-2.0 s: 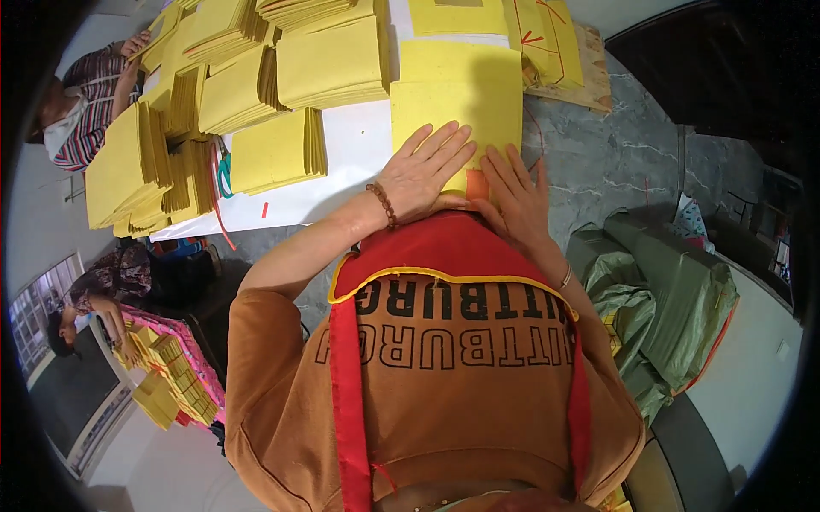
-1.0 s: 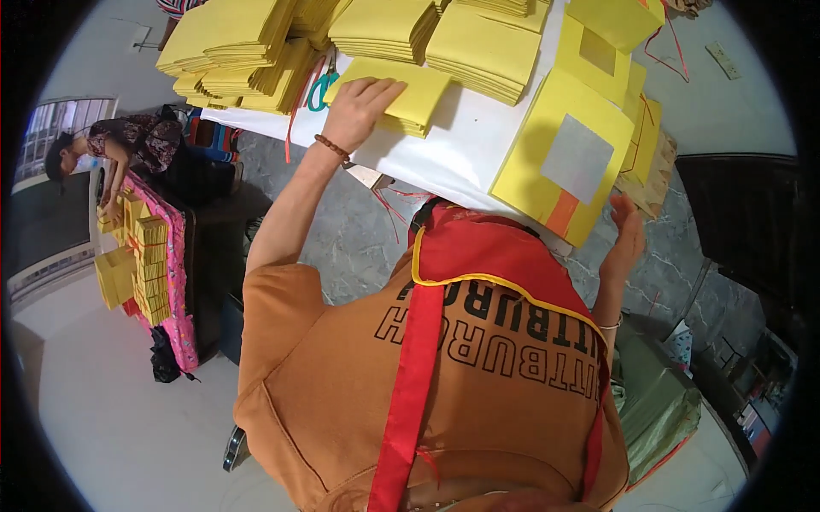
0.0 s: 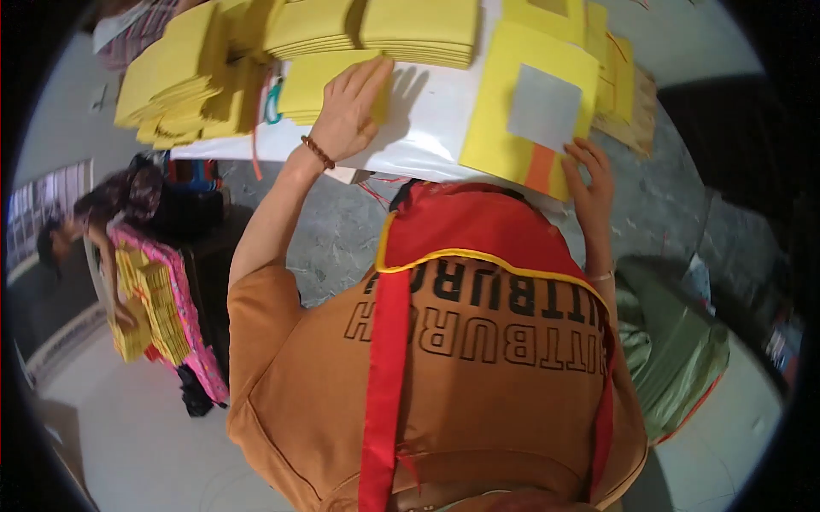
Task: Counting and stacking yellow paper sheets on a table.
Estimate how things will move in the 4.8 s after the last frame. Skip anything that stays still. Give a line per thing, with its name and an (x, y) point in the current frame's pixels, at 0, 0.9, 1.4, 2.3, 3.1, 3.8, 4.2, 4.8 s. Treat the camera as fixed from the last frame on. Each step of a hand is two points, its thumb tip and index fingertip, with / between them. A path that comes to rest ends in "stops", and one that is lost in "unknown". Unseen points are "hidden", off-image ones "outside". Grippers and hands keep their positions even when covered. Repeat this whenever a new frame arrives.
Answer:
yellow paper with silver square: (532, 109) (534, 100) (530, 106) (532, 117) (527, 122) (527, 124) (529, 122) (382, 72)
left hand: (368, 117)/(390, 64) (511, 152)/(508, 147) (473, 143)/(503, 116) (485, 114)/(479, 119) (482, 115)/(475, 110) (521, 191)/(541, 141) (521, 167)/(541, 134) (362, 91)/(383, 67)
right hand: (568, 164)/(571, 150) (568, 155)/(562, 145) (554, 165)/(555, 152) (566, 154)/(574, 128) (562, 147)/(568, 129) (564, 163)/(573, 145) (541, 189)/(545, 162) (598, 162)/(587, 142)

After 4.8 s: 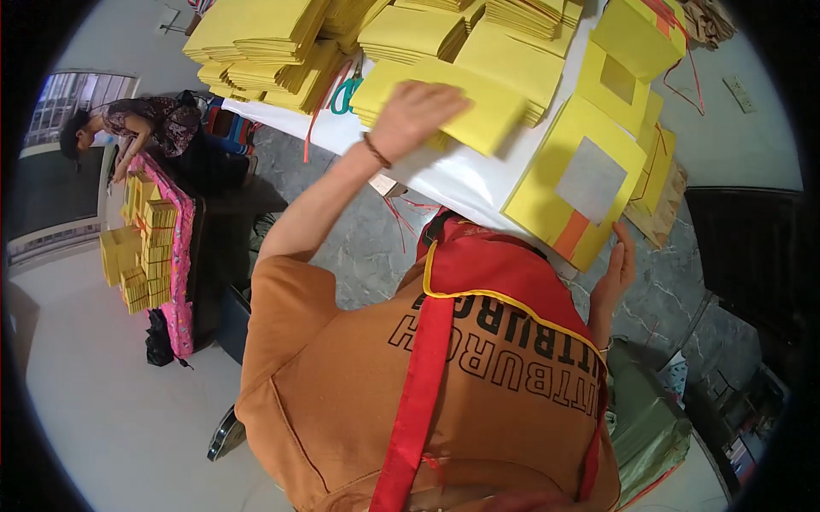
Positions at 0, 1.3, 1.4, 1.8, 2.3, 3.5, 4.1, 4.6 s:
yellow paper with silver square: (466, 106) (404, 86) stops
left hand: (438, 115)/(467, 101) (481, 170)/(511, 150) (522, 210)/(553, 199) (544, 230)/(549, 222) (541, 216)/(540, 216) (540, 171)/(524, 173) (539, 157)/(526, 166) (551, 162)/(551, 136)
right hand: (621, 245)/(616, 225) (596, 233)/(602, 222) (592, 229)/(601, 217) (595, 230)/(602, 216) (598, 229)/(600, 215) (589, 229)/(597, 211) (596, 215)/(607, 197) (596, 214)/(607, 198)

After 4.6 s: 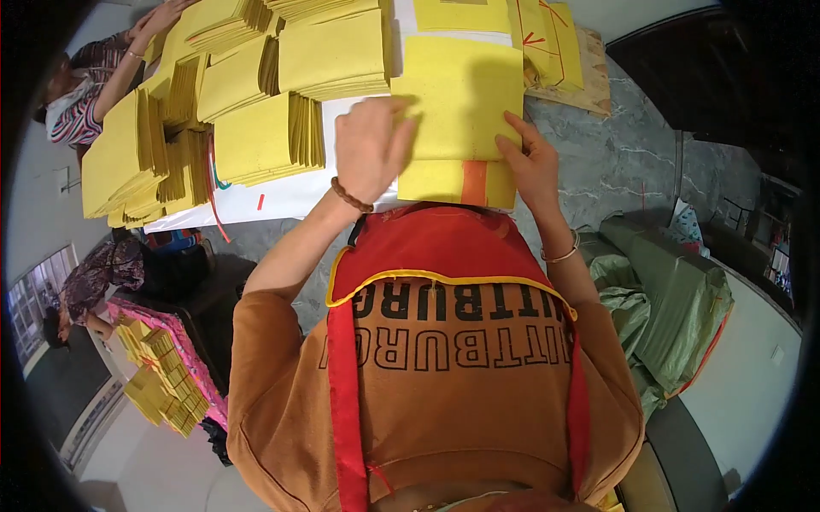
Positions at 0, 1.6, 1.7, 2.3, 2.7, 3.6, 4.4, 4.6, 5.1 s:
yellow paper with silver square: (457, 119) (269, 136) (256, 141) (269, 137) (252, 139) stops
yellow paper with silver square: hidden (458, 119) (458, 119) (458, 119) (458, 119) (461, 114) (461, 110) (461, 121) (473, 154)
left hand: (417, 121)/(403, 96) (264, 156)/(276, 124) (249, 161)/(260, 130) (265, 165)/(273, 128) (344, 170)/(358, 128) (441, 179)/(439, 174) (407, 152)/(422, 116) (395, 146)/(426, 126) (414, 170)/(416, 162)
right hand: (500, 139)/(506, 115) (558, 141)/(544, 124) (548, 142)/(535, 127) (530, 147)/(528, 130) (506, 166)/(510, 145) (504, 159)/(504, 144) (496, 164)/(505, 146) (503, 168)/(512, 151) (505, 179)/(501, 161)

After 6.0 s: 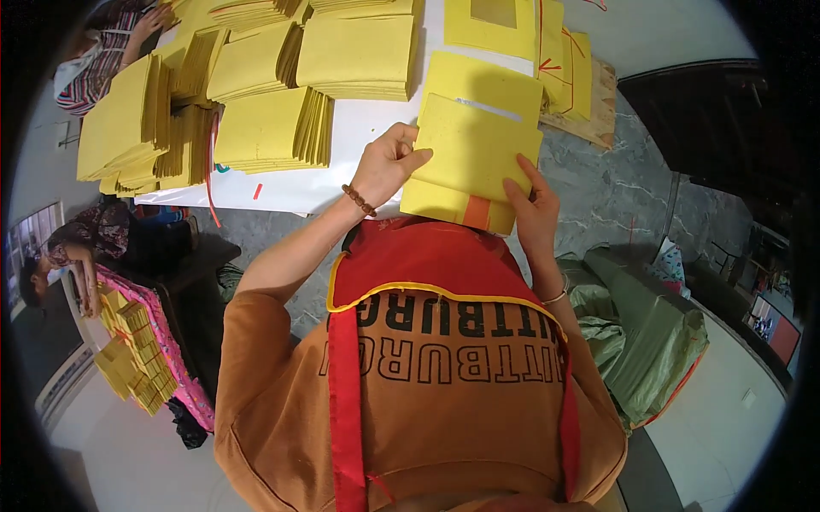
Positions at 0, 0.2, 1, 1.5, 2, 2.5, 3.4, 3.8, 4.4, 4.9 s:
yellow paper with silver square: (474, 151) (476, 147) (473, 142) (473, 135) (471, 144) (341, 161) (293, 113) hidden hidden hidden
stack of folded yellow papers: (273, 131) (273, 131) (273, 131) (273, 131) (273, 131) (273, 131) (291, 126) (291, 129) (296, 145) (308, 149)
left hand: (427, 154)/(421, 149) (428, 146)/(436, 125) (487, 188)/(495, 145) (471, 185)/(503, 148) (467, 174)/(486, 151) (314, 194)/(319, 165) (255, 127)/(262, 129) (268, 135)/(272, 124) (271, 164)/(265, 135) (298, 186)/(269, 130)
right hand: (509, 182)/(517, 157) (508, 180)/(516, 155) (478, 195)/(494, 155) (477, 186)/(488, 149) (526, 177)/(550, 144) (382, 172)/(401, 119) (316, 119)/(341, 106) (312, 133)/(334, 102) (318, 137)/(368, 90) (323, 180)/(355, 105)

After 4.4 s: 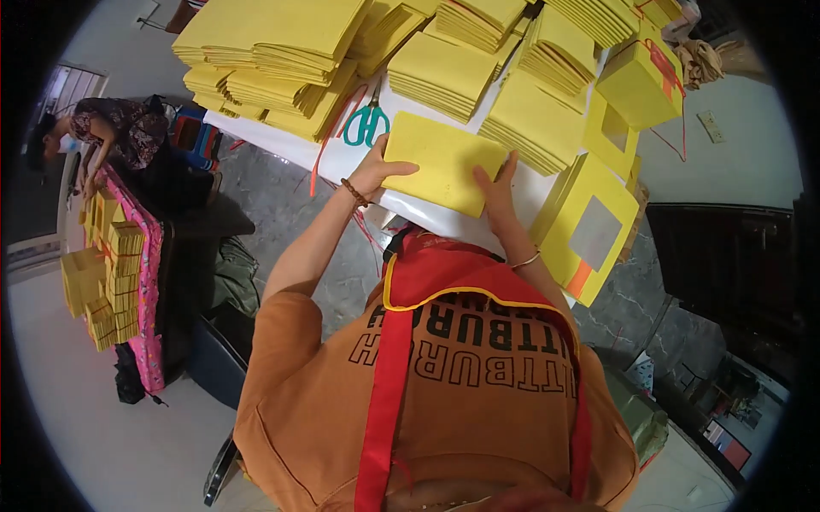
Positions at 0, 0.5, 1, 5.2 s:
stack of folded yellow papers: (443, 164) (448, 173) (455, 161) (492, 174)
left hand: (416, 167)/(407, 136) (409, 199)/(409, 134) (416, 192)/(418, 133) (482, 171)/(445, 96)
right hand: (469, 169)/(514, 151) (454, 207)/(506, 158) (459, 196)/(491, 156) (510, 165)/(477, 154)

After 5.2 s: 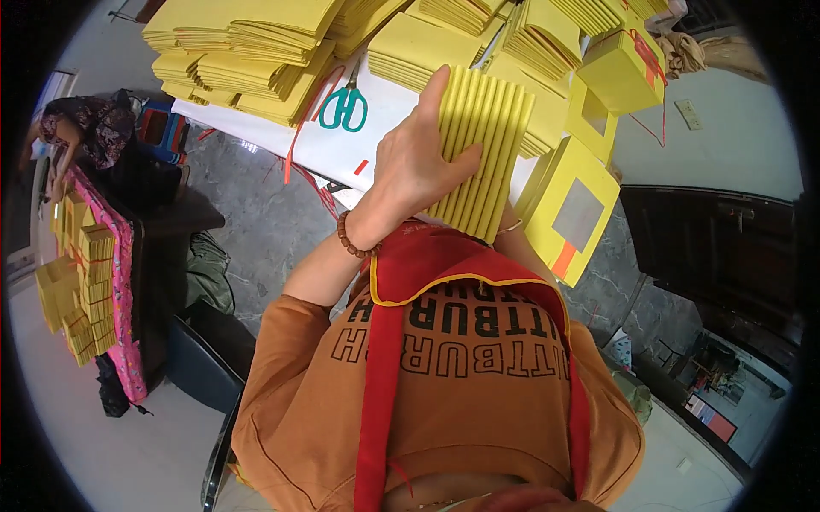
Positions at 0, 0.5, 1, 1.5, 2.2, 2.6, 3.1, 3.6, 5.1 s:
stack of folded yellow papers: (477, 154) (469, 146) (442, 134) (423, 97) outside outside outside outside outside
left hand: (472, 150)/(433, 74) (467, 147)/(422, 72) (422, 173)/(386, 99) (406, 101)/(407, 80) outside outside outside outside (535, 181)/(527, 173)
right hand: (491, 146)/(458, 135) (496, 144)/(466, 129) (439, 169)/(452, 122) (480, 122)/(479, 99) outside outside outside outside (600, 221)/(588, 203)

